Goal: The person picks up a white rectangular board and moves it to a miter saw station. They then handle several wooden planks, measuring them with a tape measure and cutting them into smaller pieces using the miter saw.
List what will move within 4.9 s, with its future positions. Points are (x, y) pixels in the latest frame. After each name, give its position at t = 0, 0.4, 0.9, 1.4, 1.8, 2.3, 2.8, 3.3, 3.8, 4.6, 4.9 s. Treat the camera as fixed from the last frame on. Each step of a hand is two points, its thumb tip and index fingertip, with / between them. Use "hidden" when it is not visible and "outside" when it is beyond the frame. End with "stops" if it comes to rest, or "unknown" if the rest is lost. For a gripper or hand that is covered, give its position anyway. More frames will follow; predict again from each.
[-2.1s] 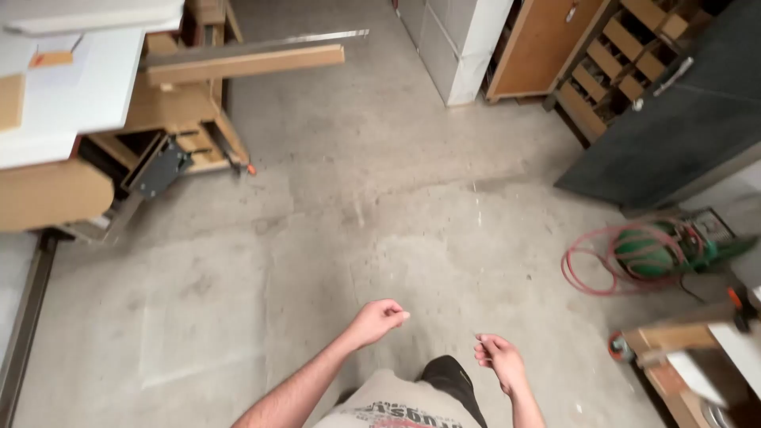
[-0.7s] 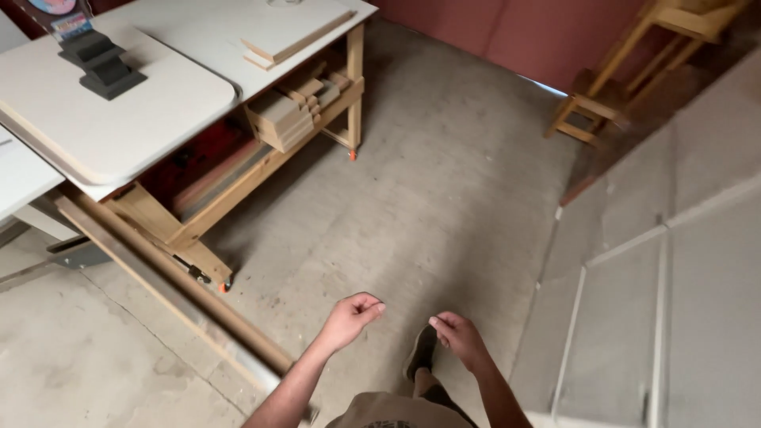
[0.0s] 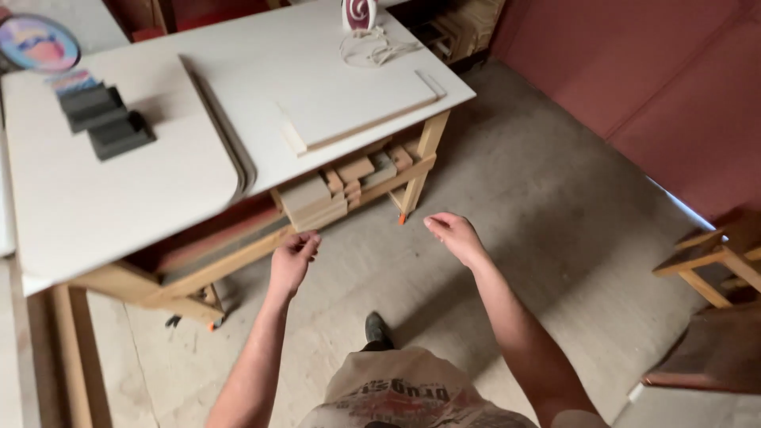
wide white board: (357, 105) (357, 105) (363, 96) (310, 88) (314, 79) (324, 64) (324, 64) (324, 64) hidden hidden hidden
shorter narrow white board: hidden hidden hidden (367, 137) (367, 137) (373, 131) (364, 131) (313, 149) outside outside outside
longer narrow white board: hidden hidden hidden (374, 131) (374, 131) (375, 130) (374, 126) (313, 150) outside outside outside
left hand: (317, 238)/(316, 239) (310, 135)/(297, 137) (312, 117)/(292, 125) (255, 112)/(242, 125) (272, 107)/(253, 111) (335, 145)/(328, 105) (339, 133)/(333, 97) (320, 143)/(278, 134) outside outside unknown
right hand: (427, 222)/(427, 221) (423, 104)/(426, 103) (415, 72)/(426, 80) (367, 56)/(377, 66) (372, 66)/(379, 66) (418, 98)/(396, 71) (404, 111)/(371, 88) (380, 129)/(344, 93) (447, 398)/outside outside unknown

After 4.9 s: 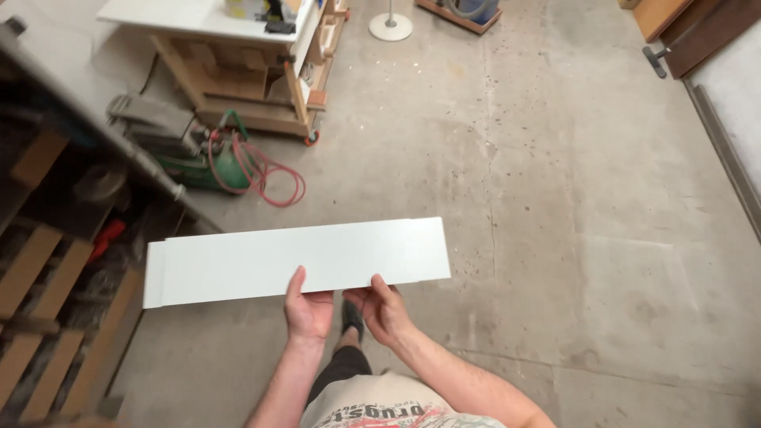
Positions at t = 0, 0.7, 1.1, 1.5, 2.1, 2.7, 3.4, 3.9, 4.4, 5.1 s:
shorter narrow white board: (303, 259) (475, 85) (507, 20) outside outside outside outside outside outside outside
longer narrow white board: (295, 262) (476, 71) (511, 4) outside outside outside outside outside outside outside
left hand: (302, 269)/(311, 253) (421, 33)/(424, 38) outside outside outside outside outside outside outside outside
right hand: (374, 275)/(361, 262) (516, 66)/(514, 67) outside outside outside outside outside outside outside outside

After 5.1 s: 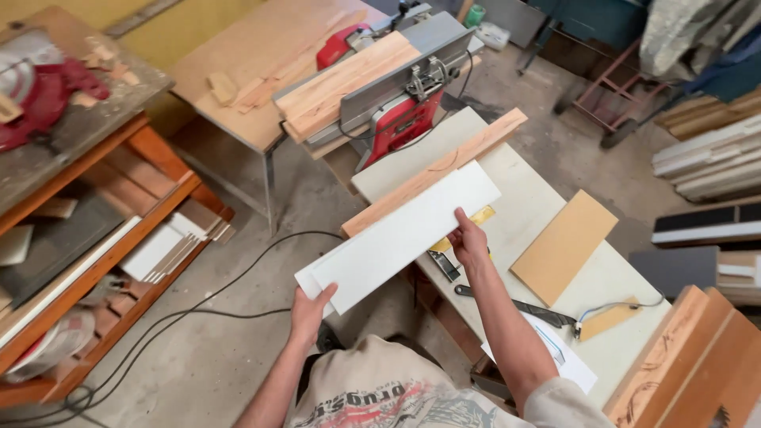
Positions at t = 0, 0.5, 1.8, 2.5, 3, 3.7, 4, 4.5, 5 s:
shorter narrow white board: (402, 235) (406, 182) (414, 171) (322, 193) (130, 252) (26, 274) (62, 258) (54, 216) (70, 229)
longer narrow white board: (396, 239) (398, 197) (408, 190) stops
left hand: (341, 277)/(316, 277) (352, 222)/(328, 235) (372, 236)/(355, 199) (312, 287)/(268, 252) (178, 379)/(191, 324) (30, 373)/(129, 325) (21, 342)/(117, 301) (134, 320)/(50, 287) outside
right hand: (456, 206)/(454, 213) (448, 168)/(453, 182) (464, 160)/(470, 159) (351, 203)/(351, 193) (146, 200)/(132, 187) (84, 205)/(94, 191) (121, 178)/(126, 175) (83, 195)/(106, 192) (111, 183)/(113, 184)

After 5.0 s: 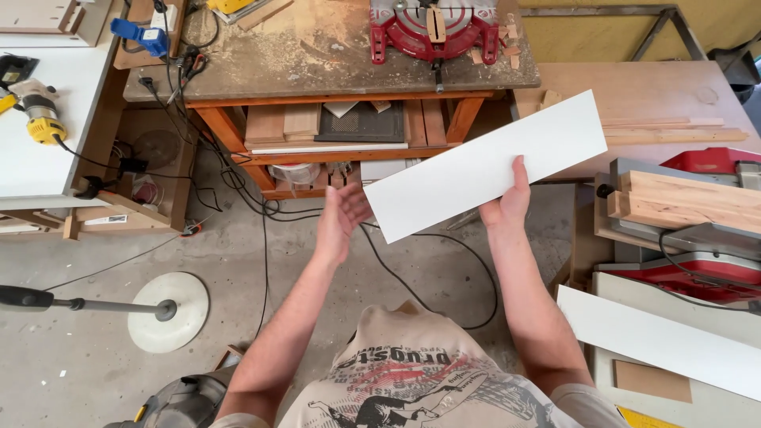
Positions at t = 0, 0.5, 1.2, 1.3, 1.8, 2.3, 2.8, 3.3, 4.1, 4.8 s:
shorter narrow white board: (485, 166) (417, 177) (423, 118) (421, 94) (396, 27) (388, 6) stops
left hand: (328, 188)/(356, 182) (316, 181)/(319, 187) (360, 108)/(346, 123) (356, 86)/(343, 97) (342, 15)/(330, 26) outside/(326, 8) outside (442, 50)/(448, 46) (497, 127)/(504, 134) (527, 171)/(518, 175)
right hand: (523, 153)/(507, 149) (528, 160)/(525, 152) (499, 112)/(502, 115) (497, 92)/(500, 94) (463, 38)/(470, 39) (448, 18)/(460, 16) (448, 17)/(463, 15) (462, 42)/(437, 48) (489, 159)/(488, 150) (517, 214)/(509, 217)

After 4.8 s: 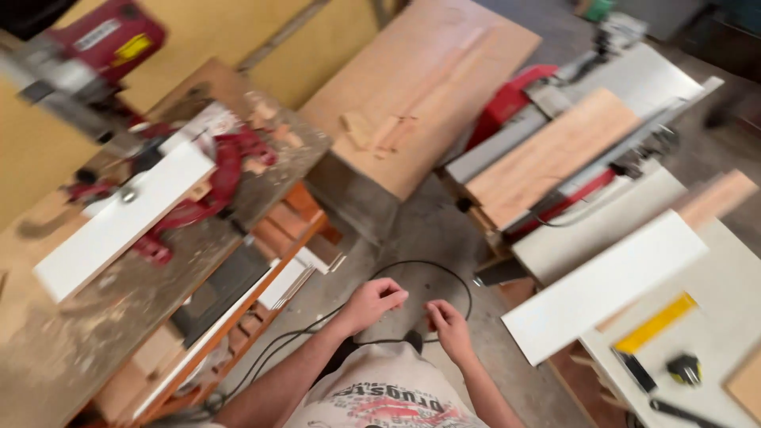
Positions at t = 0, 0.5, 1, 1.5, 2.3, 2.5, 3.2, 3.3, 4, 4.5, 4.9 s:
shorter narrow white board: (125, 221) (125, 221) (124, 218) (127, 220) (117, 222) (103, 222) (103, 222) (129, 223) stops
left hand: (404, 294)/(401, 303) (258, 271)/(263, 275) (160, 225)/(120, 196) (159, 220)/(120, 198) (155, 220)/(118, 201) (180, 230)/(180, 218) (83, 251)/(50, 250) (60, 263)/(36, 279) (58, 269)/(62, 275) stops
right hand: (429, 305)/(425, 313) (345, 271)/(347, 283) (302, 273)/(304, 283) (297, 270)/(298, 278) (298, 274)/(295, 282) (282, 256)/(272, 274) (247, 262)/(239, 265) (261, 261)/(253, 266) (264, 261)/(258, 268) (254, 263)/(250, 271) (258, 263)/(252, 270)

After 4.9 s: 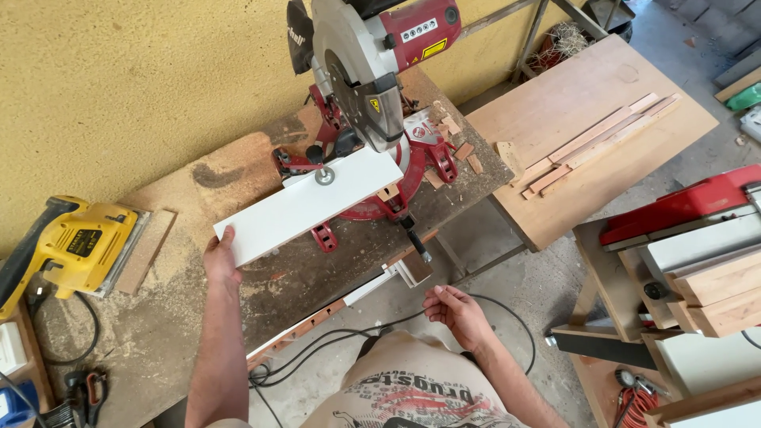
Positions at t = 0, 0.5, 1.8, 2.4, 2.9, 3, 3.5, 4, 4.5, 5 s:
shorter narrow white board: (309, 203) (328, 237) (626, 368) outside outside outside outside stops
longer narrow white board: (728, 420) (728, 420) (728, 420) (728, 420) (728, 420) (728, 420) outside outside outside outside
left hand: (229, 227)/(227, 233) (243, 248)/(233, 255) (506, 301)/(508, 284) outside outside outside outside/(681, 403) outside/(677, 403) outside/(734, 260) (728, 289)/(697, 262)
right hand: (438, 288)/(426, 292) (447, 279)/(439, 282) outside outside outside outside outside outside outside (727, 372)/(722, 370)

